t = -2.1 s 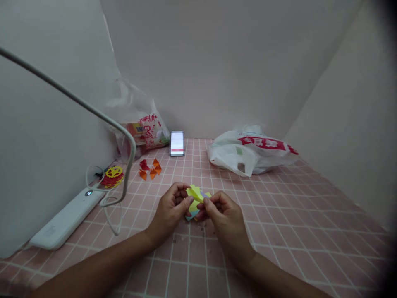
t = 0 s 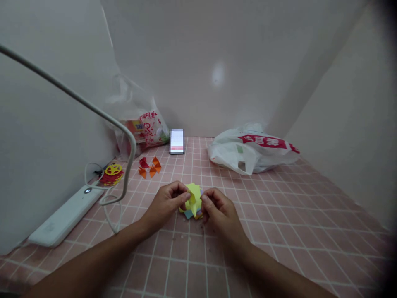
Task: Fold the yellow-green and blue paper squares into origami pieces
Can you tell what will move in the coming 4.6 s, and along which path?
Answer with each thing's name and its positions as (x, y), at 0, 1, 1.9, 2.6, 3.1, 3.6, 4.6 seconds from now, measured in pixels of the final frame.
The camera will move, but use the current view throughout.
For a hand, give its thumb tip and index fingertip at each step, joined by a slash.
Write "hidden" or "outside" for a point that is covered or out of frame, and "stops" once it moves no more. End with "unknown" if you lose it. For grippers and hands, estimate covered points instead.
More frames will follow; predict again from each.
folded yellow-green origami paper: (194, 202) (194, 209) (194, 210) (194, 212) (194, 213) (195, 213) (193, 216)
left hand: (192, 195)/(189, 198) (194, 196)/(193, 201) (197, 200)/(194, 203) (197, 201)/(193, 203) (197, 202)/(193, 204) (196, 200)/(194, 204) (197, 205)/(194, 209)
right hand: (200, 195)/(202, 204) (194, 201)/(195, 205) (193, 202)/(196, 207) (194, 201)/(195, 208) (194, 202)/(197, 209) (195, 203)/(197, 210) (197, 200)/(198, 207)

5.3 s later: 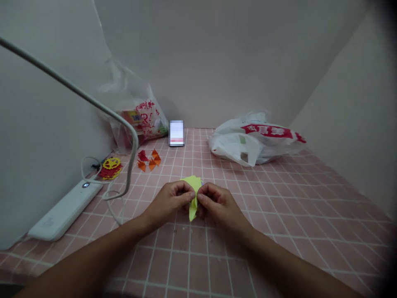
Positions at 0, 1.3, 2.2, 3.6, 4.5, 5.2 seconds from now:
folded yellow-green origami paper: (193, 205) (193, 209) (189, 196) (195, 193) (198, 188) (200, 187)
left hand: (198, 195)/(194, 199) (197, 199)/(195, 201) (186, 183)/(185, 186) (188, 187)/(186, 188) (188, 195)/(192, 190) (193, 192)/(195, 193)
right hand: (195, 196)/(199, 201) (196, 195)/(201, 203) (191, 197)/(194, 214) (202, 191)/(205, 200) (205, 187)/(208, 193) (202, 192)/(204, 197)

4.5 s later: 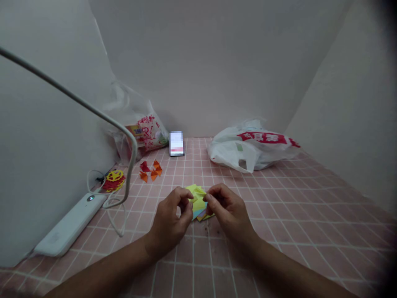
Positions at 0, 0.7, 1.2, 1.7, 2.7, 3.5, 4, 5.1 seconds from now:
left hand: (189, 204)/(192, 199) (194, 201)/(196, 202) (195, 204)/(199, 203) (195, 204)/(199, 205) (197, 201)/(194, 195) (201, 206)/(197, 200) (198, 200)/(191, 197) (196, 204)/(193, 202)
right hand: (205, 195)/(208, 201) (203, 200)/(205, 206) (201, 202)/(198, 208) (200, 205)/(194, 210) (201, 200)/(200, 207) (200, 195)/(205, 205) (197, 201)/(203, 200) (199, 205)/(203, 204)

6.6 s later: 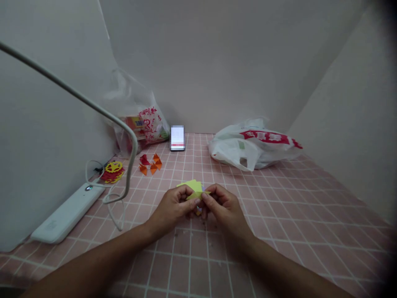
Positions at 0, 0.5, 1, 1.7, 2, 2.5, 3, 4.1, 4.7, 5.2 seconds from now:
folded yellow-green origami paper: (197, 195) (195, 194) (198, 200) (197, 204) (195, 207) (194, 207) (196, 204) (198, 201) (199, 207) (199, 208)
left hand: (204, 199)/(197, 203) (196, 190)/(192, 197) (202, 199)/(192, 203) (198, 195)/(193, 200) (197, 194)/(192, 203) (197, 193)/(192, 203) (196, 188)/(193, 201) (198, 194)/(193, 201) (201, 205)/(195, 208) (201, 201)/(197, 206)
right hand: (201, 192)/(205, 200) (196, 198)/(200, 207) (200, 193)/(200, 202) (196, 195)/(200, 205) (193, 198)/(199, 208) (193, 200)/(198, 209) (195, 198)/(200, 207) (200, 191)/(202, 203) (199, 196)/(203, 200) (199, 196)/(204, 201)

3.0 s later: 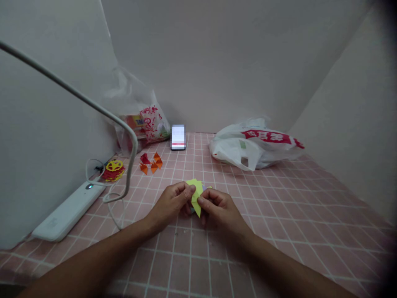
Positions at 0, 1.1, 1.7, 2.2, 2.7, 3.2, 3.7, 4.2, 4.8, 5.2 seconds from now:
left hand: (197, 188)/(194, 200) (199, 194)/(194, 200) (202, 205)/(196, 207) (202, 200)/(198, 205) (201, 199)/(198, 207) (202, 198)/(196, 206) (198, 190)/(195, 202) (197, 191)/(194, 200) (199, 202)/(192, 203) (199, 196)/(192, 201)
right hand: (196, 197)/(201, 207) (201, 191)/(203, 203) (200, 196)/(204, 200) (200, 195)/(205, 200) (200, 193)/(203, 201) (199, 192)/(203, 203) (199, 193)/(203, 202) (198, 194)/(202, 203) (201, 191)/(200, 202) (200, 197)/(203, 201)

